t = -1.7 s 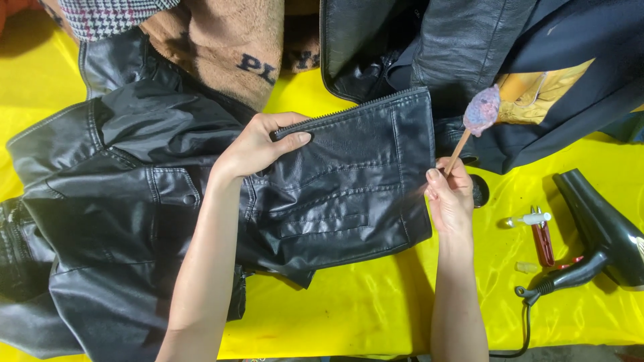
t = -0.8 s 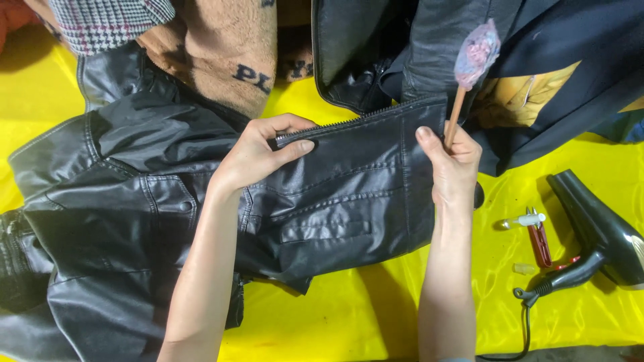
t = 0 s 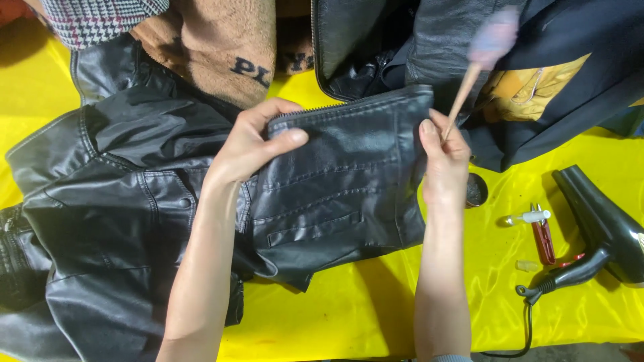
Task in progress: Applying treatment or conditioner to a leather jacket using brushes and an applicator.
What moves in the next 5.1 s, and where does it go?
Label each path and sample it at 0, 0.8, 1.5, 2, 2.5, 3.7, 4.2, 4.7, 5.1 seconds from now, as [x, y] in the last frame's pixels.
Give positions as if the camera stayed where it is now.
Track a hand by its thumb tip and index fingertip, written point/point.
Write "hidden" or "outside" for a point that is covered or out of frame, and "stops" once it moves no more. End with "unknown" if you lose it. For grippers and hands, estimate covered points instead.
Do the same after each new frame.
wooden stick applicator with cloth tip: [474, 70] [301, 151] [309, 136] [294, 158] [331, 127] [364, 99] [312, 125] [313, 136] [347, 124]
left hand: [311, 132]/[307, 113] [256, 92]/[278, 76] [254, 88]/[279, 80] [258, 80]/[280, 103] [261, 87]/[280, 107] [258, 69]/[283, 91] [280, 107]/[283, 109] [262, 88]/[282, 108] [259, 74]/[282, 95]
right hand: [428, 124]/[429, 111] [346, 181]/[331, 178] [351, 170]/[339, 166] [340, 183]/[328, 186] [364, 161]/[351, 155] [384, 138]/[371, 133] [351, 150]/[346, 139] [352, 155]/[346, 146] [378, 148]/[371, 139]

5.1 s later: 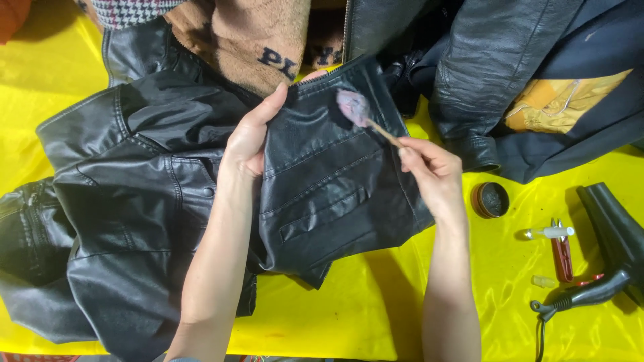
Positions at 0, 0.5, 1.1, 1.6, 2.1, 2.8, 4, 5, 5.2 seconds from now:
wooden stick applicator with cloth tip: [372, 125] [378, 117] [367, 123] [322, 136] [330, 138] [323, 149] [372, 117] [334, 128] [312, 150]
left hand: [292, 69]/[311, 92] [276, 83]/[310, 65] [285, 87]/[316, 68] [286, 85]/[313, 99] [279, 78]/[305, 105] [280, 71]/[307, 97] [268, 60]/[300, 89] [286, 80]/[311, 101] [281, 72]/[307, 93]
right hand: [403, 151]/[397, 142] [403, 149]/[400, 135] [393, 156]/[389, 141] [360, 162]/[357, 152] [368, 160]/[364, 149] [366, 169]/[358, 159] [399, 146]/[394, 135] [366, 155]/[360, 144] [350, 172]/[342, 162]

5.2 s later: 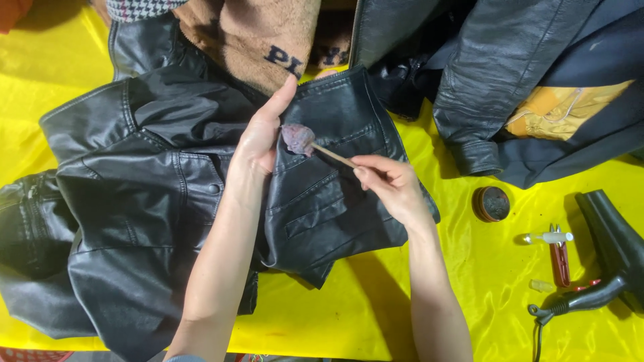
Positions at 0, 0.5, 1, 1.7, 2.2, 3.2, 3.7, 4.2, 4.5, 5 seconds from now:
wooden stick applicator with cloth tip: [320, 149] [376, 122] [367, 115] [360, 148] [363, 122] [376, 129] [381, 110] [309, 157] [375, 109] [331, 144]
left hand: [293, 70]/[318, 92] [291, 56]/[323, 81] [297, 76]/[321, 96] [284, 69]/[317, 87] [296, 73]/[315, 101] [280, 73]/[308, 93] [290, 60]/[328, 81] [288, 73]/[317, 95] [287, 66]/[311, 92] [282, 70]/[307, 93]
right hand: [356, 173]/[349, 162] [407, 152]/[403, 141] [394, 151]/[389, 139] [394, 167]/[388, 157] [390, 154]/[385, 141] [405, 153]/[401, 144] [399, 150]/[397, 136] [350, 174]/[343, 165] [398, 148]/[395, 136] [367, 167]/[364, 158]

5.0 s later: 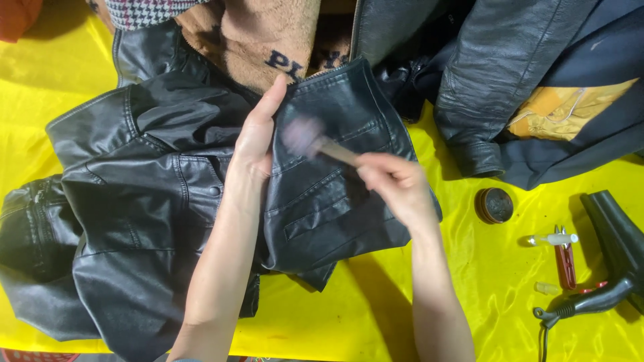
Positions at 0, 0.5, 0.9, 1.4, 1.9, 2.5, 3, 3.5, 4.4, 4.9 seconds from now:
black leather jacket: [207, 187] [204, 186] [204, 187] [207, 188] [207, 187] [208, 189] [206, 188] [206, 189] [187, 191] [209, 189]
wooden stick applicator with cloth tip: [327, 147] [321, 145] [338, 133] [357, 127] [333, 144] [378, 121] [325, 142] [322, 151] [424, 102] [424, 103]
left hand: [275, 75]/[301, 97] [270, 63]/[297, 85] [276, 66]/[303, 90] [279, 69]/[304, 102] [275, 72]/[308, 91] [286, 72]/[313, 98] [288, 79]/[302, 116] [278, 76]/[314, 88] [318, 105]/[333, 102] [324, 96]/[331, 83]
right hand: [363, 169]/[360, 160] [358, 167]/[353, 158] [370, 159]/[366, 149] [384, 156]/[380, 143] [367, 166]/[364, 155] [405, 153]/[402, 141] [361, 167]/[358, 156] [361, 173]/[356, 163] [429, 144]/[423, 139] [443, 145]/[434, 140]

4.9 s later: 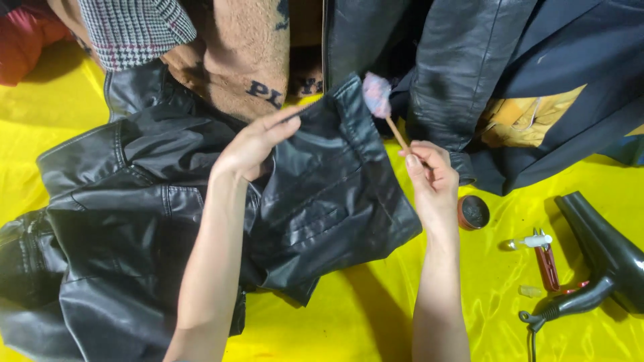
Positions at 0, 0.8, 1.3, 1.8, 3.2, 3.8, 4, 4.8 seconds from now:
wooden stick applicator with cloth tip: [388, 120] [313, 159] [335, 141] [343, 143] [303, 153] [348, 133] [304, 156] [330, 161]
left hand: [297, 118]/[304, 107] [276, 117]/[291, 117] [270, 116]/[287, 114] [267, 91]/[291, 92] [279, 99]/[291, 107] [270, 113]/[293, 106] [272, 102]/[300, 91] [264, 96]/[293, 85]
right hand: [409, 156]/[401, 152] [350, 176]/[346, 168] [366, 162]/[362, 157] [374, 166]/[368, 161] [333, 181]/[325, 176] [375, 161]/[369, 153] [337, 180]/[332, 173] [364, 176]/[361, 171]

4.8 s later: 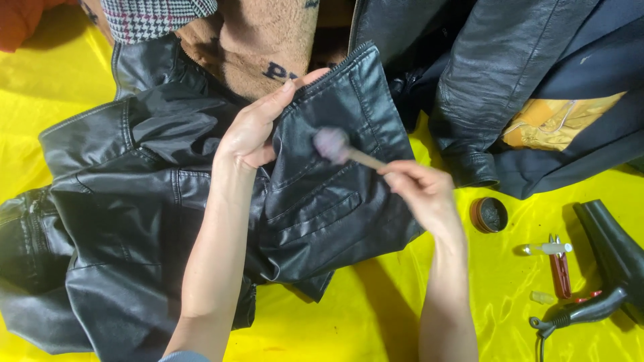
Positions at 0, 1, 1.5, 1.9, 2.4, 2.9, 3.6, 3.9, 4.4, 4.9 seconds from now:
wooden stick applicator with cloth tip: [353, 155] [357, 130] [323, 155] [341, 165] [358, 136] [387, 115] [357, 146] [330, 167] [347, 143] [326, 153]
right hand: [389, 173]/[384, 168] [383, 167]/[376, 159] [359, 183]/[352, 177] [378, 185]/[374, 175] [386, 166]/[383, 157] [407, 158]/[406, 146] [391, 172]/[388, 163] [370, 185]/[365, 175] [378, 168]/[375, 159] [361, 180]/[358, 168]

